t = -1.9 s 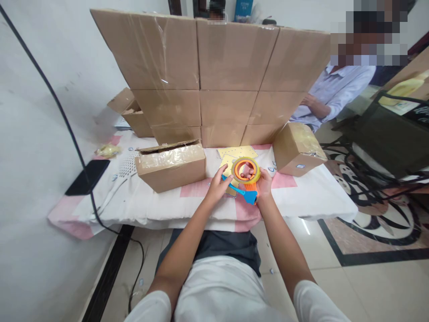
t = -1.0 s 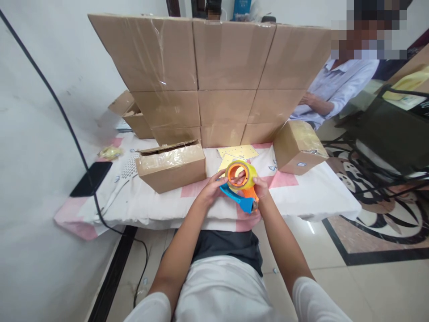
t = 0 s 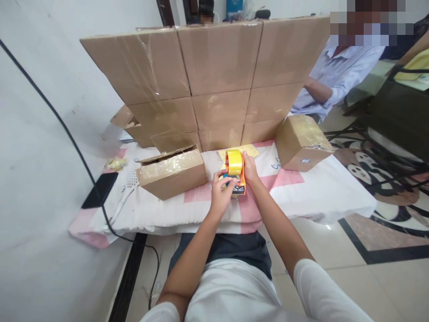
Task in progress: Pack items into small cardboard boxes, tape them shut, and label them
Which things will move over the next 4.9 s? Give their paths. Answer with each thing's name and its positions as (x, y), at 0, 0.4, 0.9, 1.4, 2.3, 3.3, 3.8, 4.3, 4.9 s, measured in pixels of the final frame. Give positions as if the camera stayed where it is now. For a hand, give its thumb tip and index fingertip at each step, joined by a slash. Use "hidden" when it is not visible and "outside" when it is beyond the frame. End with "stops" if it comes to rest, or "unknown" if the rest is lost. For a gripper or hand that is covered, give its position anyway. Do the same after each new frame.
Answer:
orange and blue tape dispenser with yellow roll: (235, 171) (233, 172) (237, 170) (238, 168) hidden (239, 169) (239, 172) (236, 174) (250, 166)
strip of clear tape: hidden hidden hidden hidden (246, 193) (233, 197) (234, 195) (236, 192) (232, 186)
left hand: (235, 180)/(237, 181) (234, 182)/(235, 184) (240, 180)/(242, 181) (241, 184)/(244, 183) (247, 198)/(251, 196) (235, 205)/(235, 202) (236, 208)/(234, 205) (235, 192)/(237, 192) (230, 184)/(231, 184)
right hand: (244, 149)/(233, 160) (240, 154)/(231, 163) (245, 154)/(240, 165) (250, 153)/(244, 161) unknown

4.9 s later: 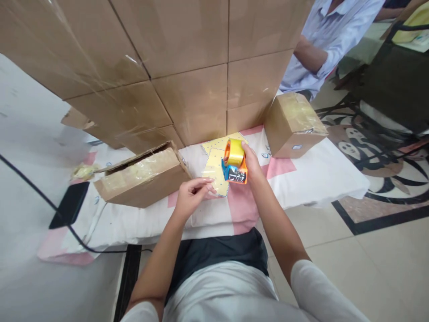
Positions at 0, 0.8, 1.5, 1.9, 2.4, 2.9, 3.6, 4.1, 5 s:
orange and blue tape dispenser with yellow roll: (235, 162) (208, 170) stops
small cardboard box with taped flaps: (142, 176) (142, 176) (142, 176) (146, 175) (144, 178) (145, 176) (148, 176) (149, 173) (152, 176)
strip of clear tape: (216, 187) (158, 202) (52, 218) (55, 166) (147, 168) (119, 143) (154, 156) (163, 150) (167, 157)
left hand: (213, 186)/(214, 184) (173, 202)/(176, 192) (109, 181)/(77, 162) (112, 181)/(119, 173) (109, 183)/(116, 175) (109, 183)/(116, 175) (109, 184)/(117, 175) (111, 183)/(119, 177) (112, 185)/(120, 176)
right hand: (239, 141)/(229, 148) (164, 189)/(172, 194) (78, 195)/(97, 193) (91, 151)/(122, 148) (153, 154)/(163, 151) (134, 131)/(156, 136) (157, 145)/(164, 148) (160, 140)/(165, 116) (169, 151)/(172, 138)

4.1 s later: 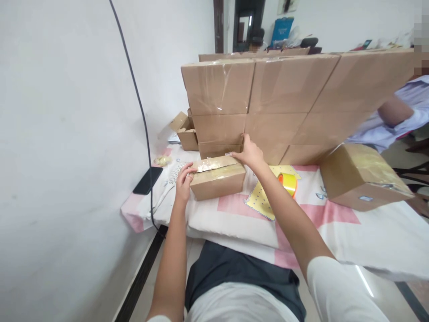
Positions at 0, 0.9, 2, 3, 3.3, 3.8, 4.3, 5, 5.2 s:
small blue and white label sticker: (321, 195) (321, 195) (323, 198) (271, 195) (266, 197) (263, 199) (261, 202) (264, 203) (266, 204)
left hand: (192, 175)/(196, 173) (192, 177)/(197, 173) (191, 178)/(197, 173) (270, 200)/(273, 190) (261, 202)/(267, 193) (263, 205)/(263, 203) (257, 202)/(257, 204) (262, 206)/(263, 208) (266, 212)/(265, 208)
right hand: (232, 155)/(240, 139) (240, 165)/(239, 156) (319, 196)/(323, 196) (276, 195)/(273, 202) (272, 193)/(270, 199) (264, 192)/(265, 198) (262, 195)/(264, 201) (264, 209)/(265, 208) (265, 212)/(265, 210)

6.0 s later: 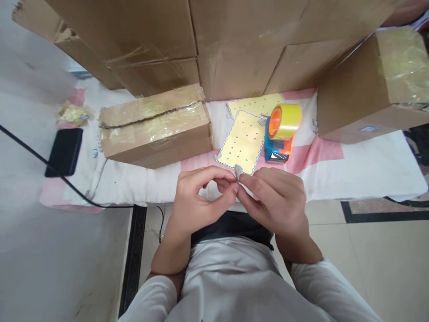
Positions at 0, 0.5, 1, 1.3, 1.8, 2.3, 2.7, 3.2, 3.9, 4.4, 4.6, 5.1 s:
small blue and white label sticker: (238, 174) (235, 179) (230, 182) (230, 183) (231, 180) (236, 192) (240, 209) (251, 255) (251, 301) (258, 313) (255, 296) (230, 222)
left hand: (235, 185)/(236, 182) (233, 181)/(230, 186) (228, 186)/(230, 190) (228, 186)/(229, 189) (226, 183)/(229, 186) (229, 199)/(235, 206) (237, 214)/(243, 229) (237, 248)/(241, 267) (234, 286)/(243, 317) (249, 310)/outside (246, 299)/(255, 317) (215, 229)/(217, 237)
right hand: (238, 183)/(240, 189) (238, 186)/(234, 185) (235, 189)/(230, 190) (233, 188)/(229, 188) (236, 185)/(232, 185) (242, 204)/(240, 206) (244, 221)/(244, 220) (255, 271)/(265, 271) outside outside (267, 313)/outside (241, 226)/(239, 219)

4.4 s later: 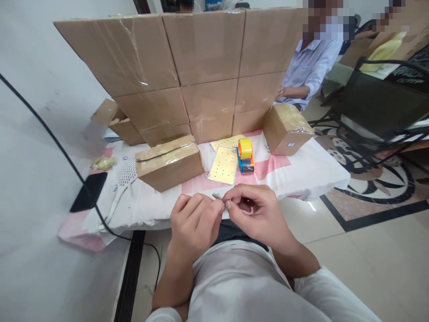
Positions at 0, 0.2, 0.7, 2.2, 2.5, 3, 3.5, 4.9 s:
small blue and white label sticker: (221, 199) (221, 199) (212, 184) (194, 163) (194, 164) (194, 164) (195, 163) hidden
left hand: (220, 206)/(225, 210) (219, 205)/(223, 209) (205, 190)/(207, 194) (168, 158)/(171, 149) (168, 158)/(170, 149) (168, 158)/(171, 150) (167, 158)/(169, 150) (167, 166)/(168, 154)
right hand: (228, 203)/(224, 207) (226, 203)/(225, 208) (213, 177)/(215, 181) (196, 161)/(197, 165) (195, 163)/(194, 168) (195, 163)/(193, 166) (197, 162)/(197, 163) (189, 186)/(191, 145)

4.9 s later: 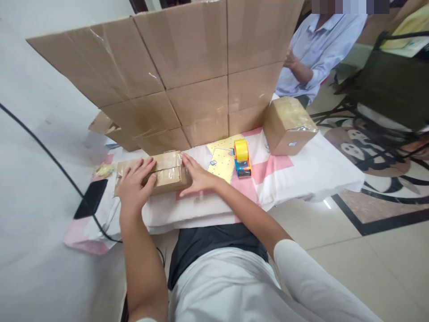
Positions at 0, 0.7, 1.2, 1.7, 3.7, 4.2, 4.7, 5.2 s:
small cardboard box with taped flaps: (159, 174) (164, 185) (159, 186) (159, 186) (270, 249) (309, 163) (314, 157) (318, 152)
left hand: (155, 174)/(157, 161) (167, 180)/(172, 172) (279, 144)/(286, 134) (286, 142)/(304, 124) (284, 142)/(303, 129) (236, 132)/(241, 117) (162, 168)/(164, 163) (163, 167)/(165, 165)
right hand: (180, 193)/(180, 151) (182, 206)/(190, 162) (293, 151)/(298, 141) (296, 145)/(298, 142) (297, 276)/(310, 227) (300, 187)/(349, 175) unknown

